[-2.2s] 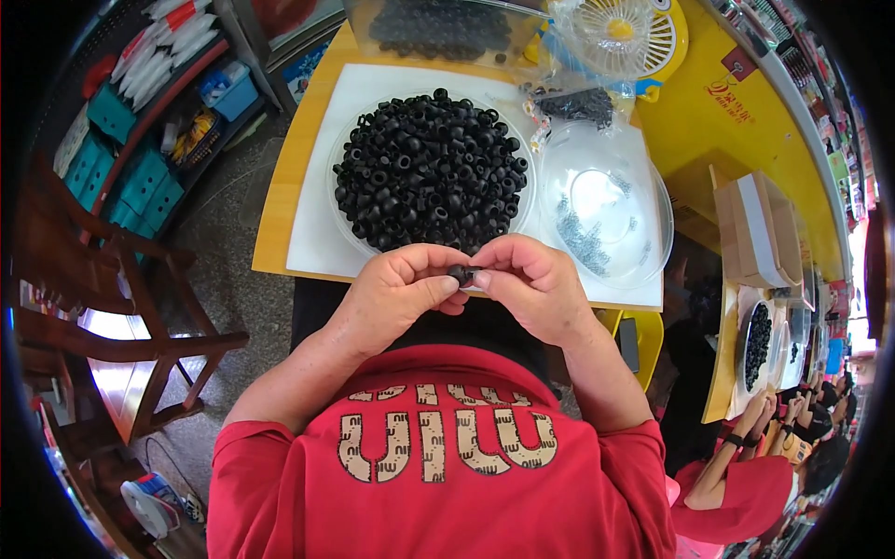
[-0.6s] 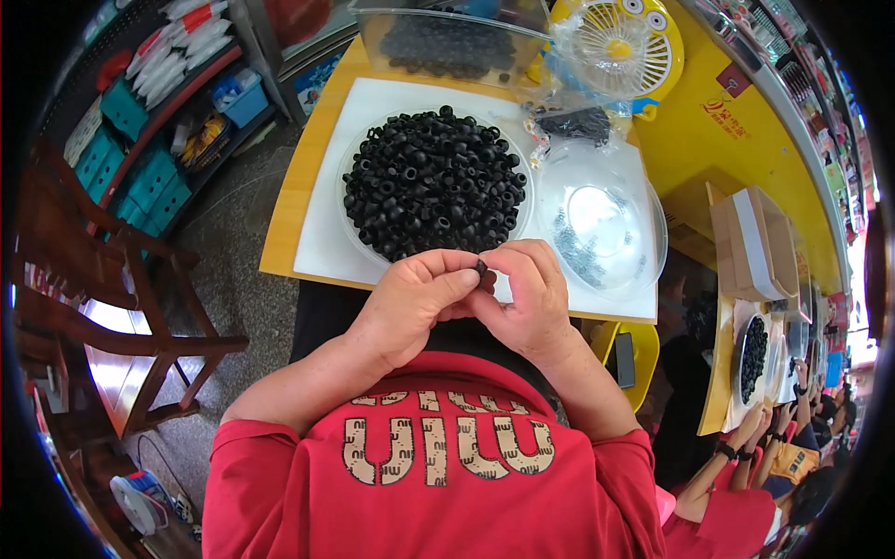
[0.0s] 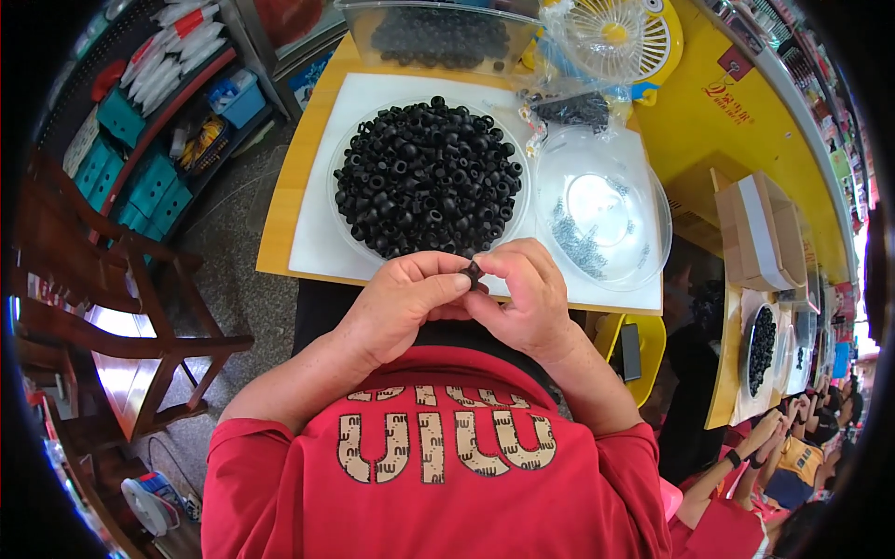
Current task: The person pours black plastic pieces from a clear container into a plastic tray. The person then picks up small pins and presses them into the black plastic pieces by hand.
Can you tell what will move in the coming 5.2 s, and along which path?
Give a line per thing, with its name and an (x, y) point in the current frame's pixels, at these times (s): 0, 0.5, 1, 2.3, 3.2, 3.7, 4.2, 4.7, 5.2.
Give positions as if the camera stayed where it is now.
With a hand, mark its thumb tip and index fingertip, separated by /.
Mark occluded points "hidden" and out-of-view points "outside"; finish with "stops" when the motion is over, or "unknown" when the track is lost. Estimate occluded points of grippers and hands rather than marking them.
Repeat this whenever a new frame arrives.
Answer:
black plastic bead: (473, 277) (472, 272) (467, 285) (463, 266) (468, 296) (462, 284) hidden hidden hidden
left hand: (467, 270)/(481, 268) (470, 272)/(478, 273) (470, 287)/(473, 292) (462, 264)/(469, 259) (471, 303)/(458, 304) (458, 285)/(447, 285) (449, 50)/(439, 52) (444, 146)/(449, 133) (442, 147)/(443, 139)
right hand: (478, 283)/(488, 259) (471, 287)/(477, 253) (472, 292)/(471, 257) (464, 280)/(467, 240) (470, 308)/(494, 294) (465, 303)/(488, 282) (587, 251)/(593, 245) (585, 217)/(585, 206) (551, 198)/(549, 187)

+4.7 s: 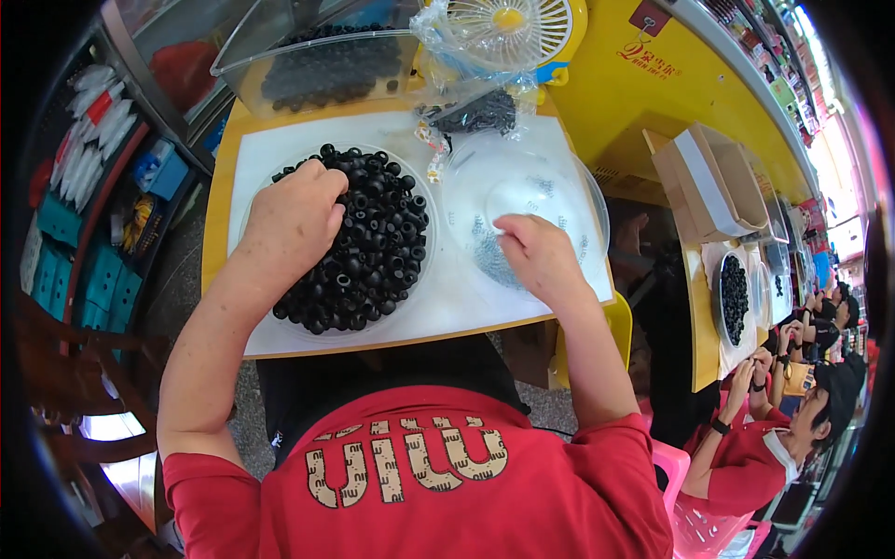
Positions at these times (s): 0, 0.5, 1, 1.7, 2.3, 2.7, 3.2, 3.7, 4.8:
black plastic bead: hidden hidden hidden (356, 262) (360, 295) (361, 325) (321, 347) (329, 325) (375, 345)
small black plastic pin: hidden hidden hidden hidden hidden hidden hidden (359, 278) (381, 336)
left hand: (340, 203)/(342, 187) (336, 207)/(336, 196) (420, 205)/(415, 196) (347, 255)/(358, 236) (348, 289)/(348, 276) (353, 319)/(363, 301) (315, 336)/(317, 330) (327, 325)/(325, 307) (377, 344)/(371, 311)
right hand: (509, 232)/(506, 219) (470, 218)/(466, 206) (497, 217)/(493, 209) (427, 261)/(417, 248) (381, 302)/(380, 289) (387, 310)/(392, 296) (348, 244)/(335, 231) (367, 275)/(362, 262) (389, 327)/(383, 326)

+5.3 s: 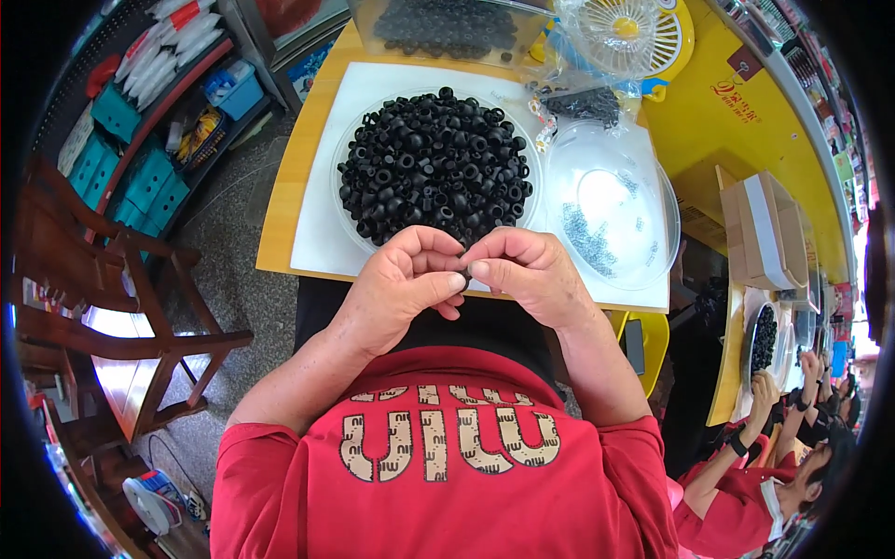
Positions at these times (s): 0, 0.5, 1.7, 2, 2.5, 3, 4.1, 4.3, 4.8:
black plastic bead: (463, 277) (458, 260) (467, 253) (469, 253) (472, 262) (470, 262) (467, 268) stops
small black plastic pin: (467, 271) (465, 253) hidden hidden hidden hidden hidden hidden hidden
left hand: (462, 272)/(460, 242) (456, 256)/(446, 224) (467, 251)/(469, 250) (465, 249)/(473, 245) (466, 262)/(472, 256) (463, 261)/(474, 259) (467, 270)/(475, 250) (470, 276)/(477, 257) (473, 271)/(480, 258)
right hand: (478, 261)/(470, 259) (461, 286)/(483, 243) (466, 273)/(492, 259) (464, 267)/(492, 256) (483, 268)/(473, 240) (492, 260)/(482, 239) (495, 261)/(488, 249) (491, 262)/(485, 253) (489, 256)/(482, 246)

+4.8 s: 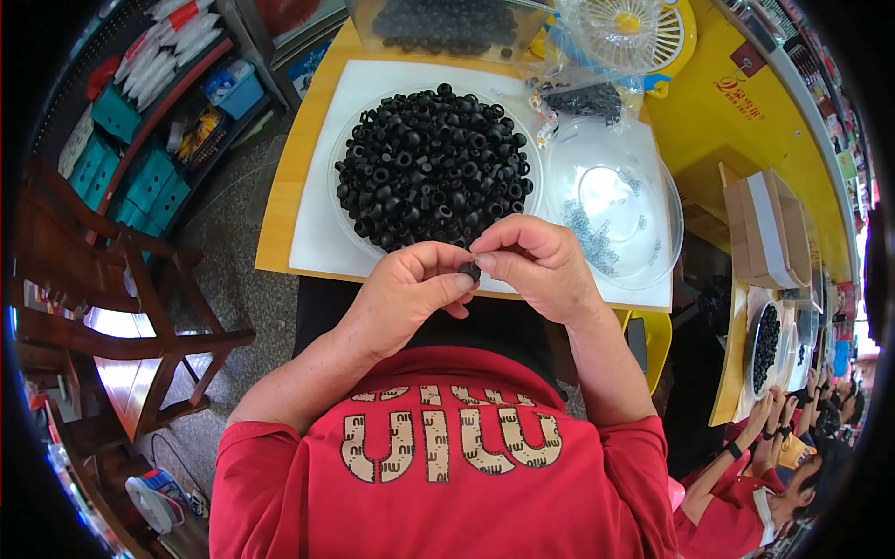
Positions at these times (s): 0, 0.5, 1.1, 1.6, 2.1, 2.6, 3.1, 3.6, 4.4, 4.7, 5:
black plastic bead: hidden hidden hidden hidden hidden hidden hidden hidden hidden (463, 196) (475, 222)
left hand: (471, 271)/(479, 258) (470, 262)/(478, 256) (463, 253)/(469, 240) (477, 265)/(481, 254) (482, 284)/(483, 277) (465, 284)/(464, 278) outside/(415, 1) (475, 180)/(478, 166) (478, 182)/(500, 163) (467, 198)/(476, 178) (472, 223)/(479, 201)
right hand: (488, 256)/(481, 245) (482, 256)/(477, 247) (479, 277)/(484, 220) (481, 277)/(489, 230) (480, 289)/(494, 262) (468, 297)/(484, 274) (580, 245)/(581, 233) (594, 206)/(591, 198) (605, 204)/(601, 195) (612, 201)/(608, 193) (551, 225)/(550, 215)

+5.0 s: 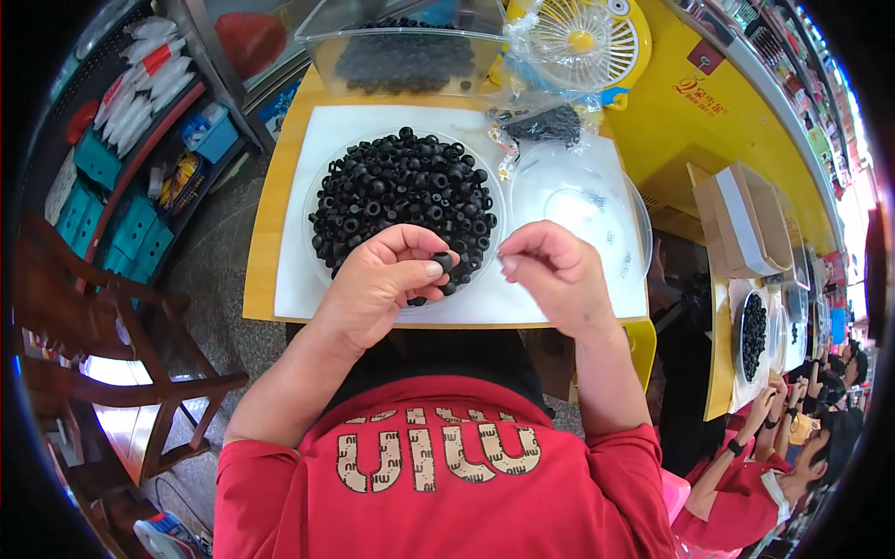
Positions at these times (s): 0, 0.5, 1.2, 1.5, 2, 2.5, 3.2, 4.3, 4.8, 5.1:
black plastic bead: (442, 263) (443, 290) (389, 308) (391, 309) (391, 309) (397, 310) (402, 299) (428, 314) (428, 303) (436, 303)
small black plastic pin: hidden hidden hidden hidden hidden hidden (412, 294) (435, 303) (432, 293) hidden
left hand: (439, 264)/(444, 242) (439, 292)/(445, 249) (389, 306)/(394, 294) (391, 307)/(392, 296) (393, 309)/(394, 298) (396, 311)/(394, 301) (403, 302)/(404, 274) (427, 308)/(424, 277) (424, 298)/(417, 268) (435, 303)/(430, 277)
right hand: (514, 257)/(512, 248) (464, 287)/(467, 277) (436, 216)/(428, 205) (444, 220)/(438, 214) (434, 195)/(427, 187) (448, 210)/(437, 190) (428, 285)/(423, 276) (448, 308)/(431, 280) (436, 315)/(437, 260) (437, 315)/(444, 279)

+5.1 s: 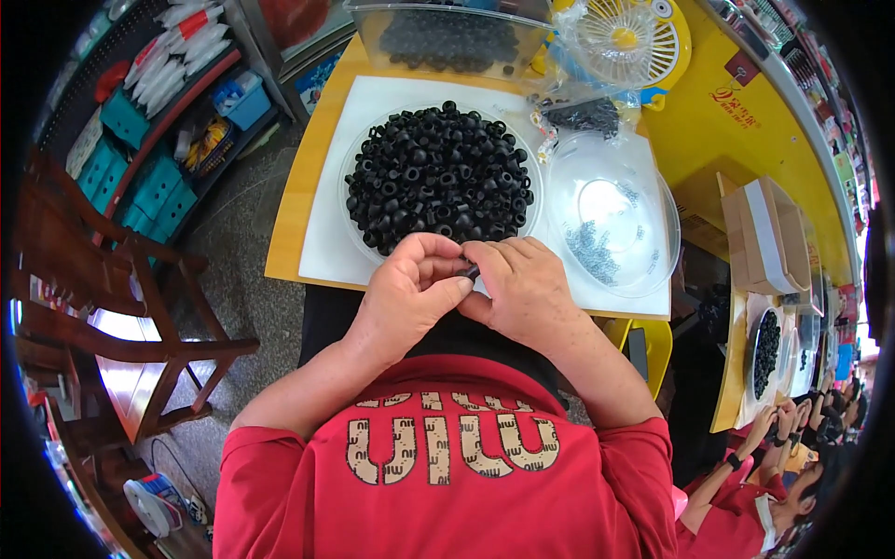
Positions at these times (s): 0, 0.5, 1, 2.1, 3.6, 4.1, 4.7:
black plastic bead: hidden hidden hidden hidden (454, 285) (434, 281) (452, 261)
left hand: (468, 273)/(464, 248) (475, 288)/(469, 283) (469, 283)/(465, 272) (439, 185)/(441, 170) (452, 290)/(457, 275) (432, 283)/(434, 272) (456, 261)/(451, 237)
right hand: (467, 288)/(478, 251) (474, 297)/(494, 279) (467, 296)/(495, 283) (583, 223)/(579, 221) (503, 235)/(507, 229) (493, 196)/(478, 188) (475, 250)/(471, 234)

